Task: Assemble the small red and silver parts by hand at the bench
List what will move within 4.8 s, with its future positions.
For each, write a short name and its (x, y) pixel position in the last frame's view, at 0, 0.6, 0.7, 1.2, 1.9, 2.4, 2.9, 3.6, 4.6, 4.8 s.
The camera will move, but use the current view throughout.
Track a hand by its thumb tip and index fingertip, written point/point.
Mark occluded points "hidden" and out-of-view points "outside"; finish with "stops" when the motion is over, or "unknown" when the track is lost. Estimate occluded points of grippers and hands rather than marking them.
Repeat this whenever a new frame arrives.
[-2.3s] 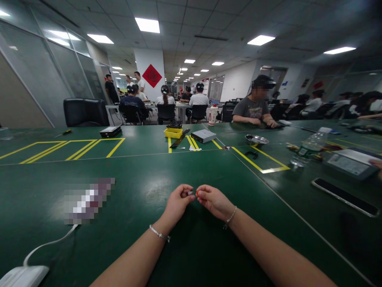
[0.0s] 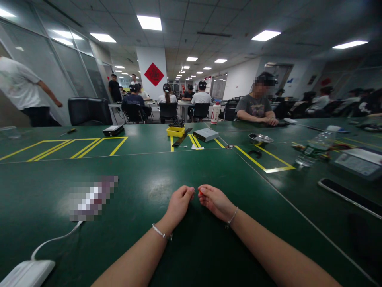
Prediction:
small silver metal part: (195, 192) (196, 191) (194, 194) (195, 194) (199, 194) (196, 192) (193, 190) (194, 190) (259, 179) (260, 180)
left hand: (193, 189)/(194, 197) (194, 192)/(195, 194) (191, 188)/(194, 196) (195, 198)/(194, 195) (196, 196)/(196, 195) (192, 190)/(196, 194) (193, 193)/(194, 189) (192, 194)/(192, 190) (192, 198)/(191, 191) (192, 199)/(192, 192)
right hand: (201, 189)/(200, 190) (202, 190)/(201, 189) (202, 193)/(201, 189) (202, 189)/(200, 190) (202, 191)/(200, 189) (203, 187)/(201, 190) (201, 191)/(201, 188) (199, 190)/(194, 187) (260, 177)/(258, 179) (263, 179)/(261, 182)

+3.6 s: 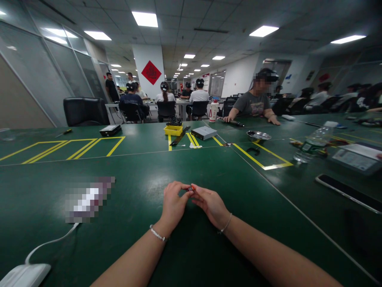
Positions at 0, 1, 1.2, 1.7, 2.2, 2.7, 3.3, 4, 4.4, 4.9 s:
small silver metal part: (190, 189) (257, 177) (258, 178) (260, 180) (260, 180) hidden hidden (236, 171) (208, 187) (200, 192)
small red plastic cap: (193, 188) hidden hidden (259, 176) stops
left hand: (190, 193)/(189, 189) (190, 197)/(189, 190) (190, 198)/(190, 191) (194, 201)/(192, 186) (195, 201)/(192, 188) (196, 202)/(192, 188) (194, 204)/(192, 189) (194, 203)/(192, 190) (200, 198)/(198, 195) (197, 196)/(198, 200)
right hand: (197, 189)/(191, 186) (258, 175)/(256, 176) (261, 176)/(259, 179) (204, 190)/(200, 178) (200, 198)/(194, 186) (259, 181)/(251, 176) (251, 175)/(249, 172) (236, 172)/(234, 171) (205, 192)/(203, 190) (200, 199)/(196, 193)

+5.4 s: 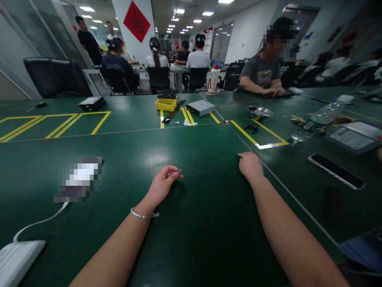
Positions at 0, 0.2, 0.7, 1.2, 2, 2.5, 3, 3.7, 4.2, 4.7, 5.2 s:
small silver metal part: (180, 171) (178, 173) (183, 187) (181, 185) (184, 184) (184, 185) (183, 185) (189, 185) (258, 164) (257, 165) hidden
small red plastic cap: (226, 171) (216, 174) (191, 181) (189, 183) (188, 182) (189, 182) (187, 183) (191, 182) (228, 172) (259, 163) (259, 163)
left hand: (178, 173)/(178, 173) (180, 177)/(180, 174) (183, 190)/(183, 187) (183, 191)/(183, 187) (183, 189)/(183, 185) (185, 190)/(184, 187) (183, 190)/(182, 187) (189, 196)/(186, 185) (177, 187)/(177, 178) (183, 192)/(182, 177) (184, 195)/(186, 180)
right hand: (241, 159)/(238, 156) (237, 158)/(234, 157) (194, 181)/(194, 179) (193, 186)/(191, 183) (192, 187)/(192, 181) (191, 186)/(190, 182) (193, 187)/(187, 182) (197, 183)/(194, 179) (261, 163)/(259, 162) (204, 179)/(199, 168) (259, 165)/(250, 155)

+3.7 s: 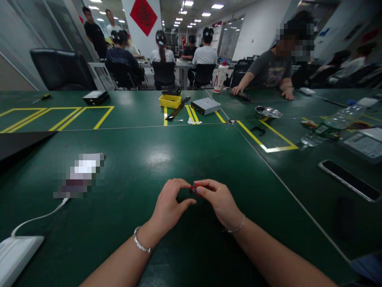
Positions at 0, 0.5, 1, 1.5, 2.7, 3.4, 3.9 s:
small silver metal part: (193, 190) (266, 168) (267, 171) hidden (225, 168) (202, 177) (178, 186)
small red plastic cap: (195, 187) (235, 177) (269, 169) (269, 169) (269, 169) hidden hidden
left hand: (192, 199)/(189, 188) (180, 189)/(179, 179) (185, 194)/(185, 178) (186, 197)/(188, 181) (187, 192)/(190, 186) (182, 185)/(187, 185) (178, 182)/(185, 183)
right hand: (200, 186)/(197, 181) (269, 167)/(266, 166) (208, 182)/(203, 169) (267, 170)/(257, 159) (230, 171)/(224, 167) (258, 163)/(264, 159) (225, 171)/(224, 171)

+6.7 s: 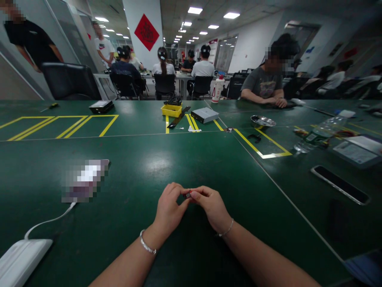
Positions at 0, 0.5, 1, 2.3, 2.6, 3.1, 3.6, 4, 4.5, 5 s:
small silver metal part: (188, 195) (260, 176) (261, 178) (260, 173) (259, 171) (239, 177) (212, 184) (184, 192) stops
small red plastic cap: (191, 192) (231, 183) (265, 176) (265, 176) (265, 176) (265, 176) (245, 180) (226, 183) (197, 189) (197, 188)
left hand: (188, 198)/(189, 194) (180, 191)/(178, 181) (180, 192)/(180, 178) (184, 195)/(188, 189) (185, 195)/(188, 191) (188, 199)/(191, 198) (183, 189)/(187, 196) (184, 191)/(187, 187) (186, 196)/(186, 190) (185, 192)/(187, 190)
right hand: (192, 194)/(189, 192) (263, 174)/(261, 173) (221, 179)/(219, 166) (262, 173)/(260, 170) (258, 171)/(256, 169) (190, 203)/(183, 198) (259, 177)/(259, 172) (243, 174)/(241, 174) (199, 185)/(197, 185) (197, 186)/(195, 187)

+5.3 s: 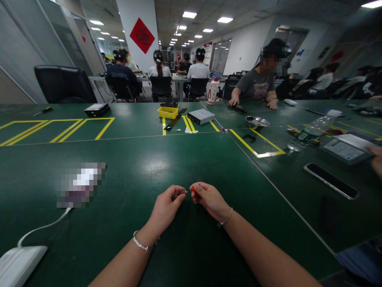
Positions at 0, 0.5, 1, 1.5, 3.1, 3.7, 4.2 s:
small silver metal part: (184, 192) (181, 196) (183, 196) (182, 197) (234, 168) (247, 173) (260, 178)
small red plastic cap: (192, 189) (190, 190) (190, 191) (191, 192) (236, 166) (250, 171) (262, 176)
left hand: (184, 195)/(185, 192) (182, 199)/(181, 196) (184, 199)/(181, 197) (182, 199)/(180, 197) (179, 195)/(178, 187) (176, 193)/(175, 184) (186, 200)/(185, 184)
right hand: (195, 186)/(191, 189) (192, 191)/(190, 188) (193, 190)/(190, 189) (192, 190)/(188, 191) (235, 169)/(234, 167) unknown

